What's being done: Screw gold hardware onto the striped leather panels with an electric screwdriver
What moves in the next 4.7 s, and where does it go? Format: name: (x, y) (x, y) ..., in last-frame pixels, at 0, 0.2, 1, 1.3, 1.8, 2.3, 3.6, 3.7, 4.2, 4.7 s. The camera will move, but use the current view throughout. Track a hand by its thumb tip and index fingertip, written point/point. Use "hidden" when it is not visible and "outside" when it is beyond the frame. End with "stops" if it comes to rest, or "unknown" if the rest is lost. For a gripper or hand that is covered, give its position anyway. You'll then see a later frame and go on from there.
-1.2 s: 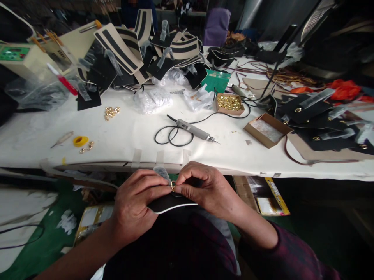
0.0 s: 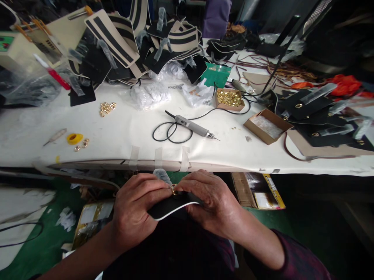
beige and black striped leather panel: (172, 205) (175, 189) (160, 188) (157, 185) (156, 185) (159, 185) (161, 182) (161, 180) (162, 181) (167, 181)
gold metal clasp: (174, 189) (178, 181) hidden hidden hidden hidden hidden hidden hidden hidden
left hand: (167, 193)/(174, 192) (170, 183)/(177, 175) (167, 163)/(162, 139) (165, 160)/(163, 140) (167, 160)/(169, 155) stops
right hand: (182, 201)/(175, 193) (181, 191)/(177, 186) (171, 165)/(175, 161) (168, 163)/(172, 160) (170, 160)/(173, 159) (173, 156)/(173, 154) (176, 154)/(178, 148) (176, 154)/(178, 149) (181, 151)/(183, 147) (243, 132)/(243, 130)

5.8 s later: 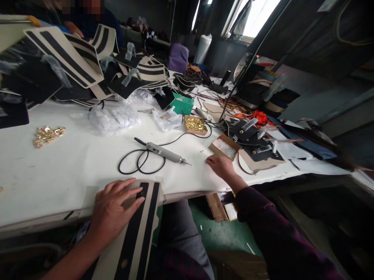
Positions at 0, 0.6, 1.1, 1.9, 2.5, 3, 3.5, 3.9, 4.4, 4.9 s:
beige and black striped leather panel: (133, 233) (131, 234) (129, 233) (126, 235) (128, 230) (130, 227) (128, 231) (126, 234) stops
right hand: (208, 160)/(207, 162) (208, 158)/(208, 161) (203, 160)/(203, 159) (143, 189)/(144, 190) (153, 182)/(155, 184) (153, 180)/(153, 182) (145, 188)/(141, 192) (141, 192)/(138, 196) (142, 193)/(144, 188) (141, 194)/(143, 192)

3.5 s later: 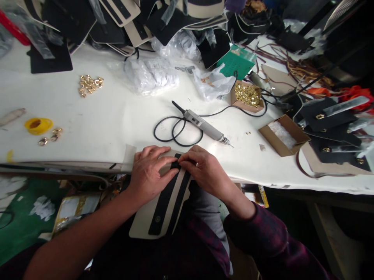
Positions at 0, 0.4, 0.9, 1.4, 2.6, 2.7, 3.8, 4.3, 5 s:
beige and black striped leather panel: (162, 196) (160, 197) (160, 198) (162, 199) (161, 198) (162, 198) (166, 200) (163, 205) (151, 211)
left hand: (174, 167)/(175, 160) (174, 167)/(174, 160) (175, 168)/(174, 160) (174, 168)/(174, 160) (174, 167)/(174, 160) (174, 168)/(174, 161) (172, 168)/(162, 143) (166, 175)/(160, 171) (161, 187)/(157, 189)
right hand: (182, 161)/(178, 164) (177, 163)/(174, 167) (177, 164)/(179, 160) (176, 165)/(178, 163) (185, 155)/(184, 156) (197, 153)/(196, 154) (188, 167)/(186, 165) (191, 171)/(184, 169) (176, 177)/(176, 173)

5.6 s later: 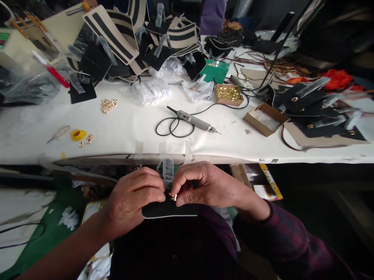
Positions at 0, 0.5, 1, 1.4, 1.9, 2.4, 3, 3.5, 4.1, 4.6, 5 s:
beige and black striped leather panel: (169, 208) (177, 214) (180, 215) (180, 213) (181, 211) (180, 208) (178, 186) (175, 181) (178, 183) (175, 180) (169, 176)
gold metal clasp: (174, 197) (182, 194) (180, 193) (180, 193) (183, 191) (182, 191) (181, 177) hidden hidden hidden hidden
left hand: (163, 195)/(165, 202) (171, 201)/(173, 209) (169, 205)/(174, 209) (170, 204)/(176, 208) (173, 199)/(176, 206) (173, 197)/(177, 201) (173, 179)/(172, 180) (180, 154)/(176, 149) (182, 148)/(178, 143) (177, 145)/(174, 142) (170, 149)/(168, 145)
right hand: (175, 209)/(174, 199) (183, 209)/(184, 196) (182, 198)/(181, 196) (183, 197)/(181, 195) (183, 194)/(183, 192) (183, 196)/(183, 193) (187, 183)/(178, 176) (184, 157)/(186, 162) (187, 147)/(188, 154) (180, 145)/(183, 148) (173, 149)/(174, 146)

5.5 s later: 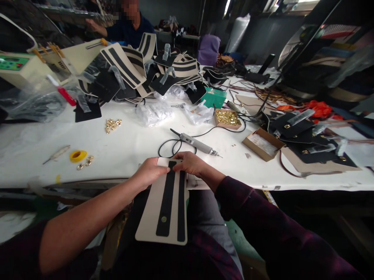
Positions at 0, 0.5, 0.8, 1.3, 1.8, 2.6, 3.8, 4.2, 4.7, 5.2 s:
right hand: (174, 170)/(172, 164) (175, 170)/(173, 164) (175, 170)/(173, 164) (175, 170)/(173, 164) (174, 169)/(172, 164) (174, 169)/(172, 164) (196, 161)/(193, 163) (195, 163)/(193, 164) (196, 165)/(196, 166) (172, 168)/(172, 171)

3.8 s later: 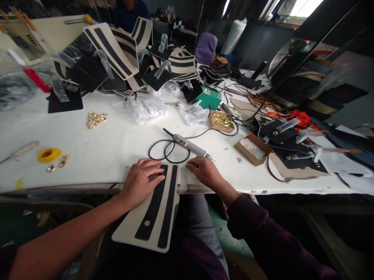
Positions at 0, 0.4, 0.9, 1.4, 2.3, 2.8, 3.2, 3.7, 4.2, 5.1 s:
grey corded electric screwdriver: (191, 146) (191, 146) (191, 146) (191, 146) (191, 146) (191, 146) (191, 146) (191, 146) (187, 144) (176, 138)
right hand: (189, 165)/(186, 166) (188, 167)/(186, 167) (189, 168)/(189, 170) (164, 173)/(164, 175) (165, 172)/(164, 175) (164, 173)/(166, 172) (164, 173)/(166, 172) (162, 170)/(166, 171) (190, 151)/(192, 144) (152, 146)/(160, 156)

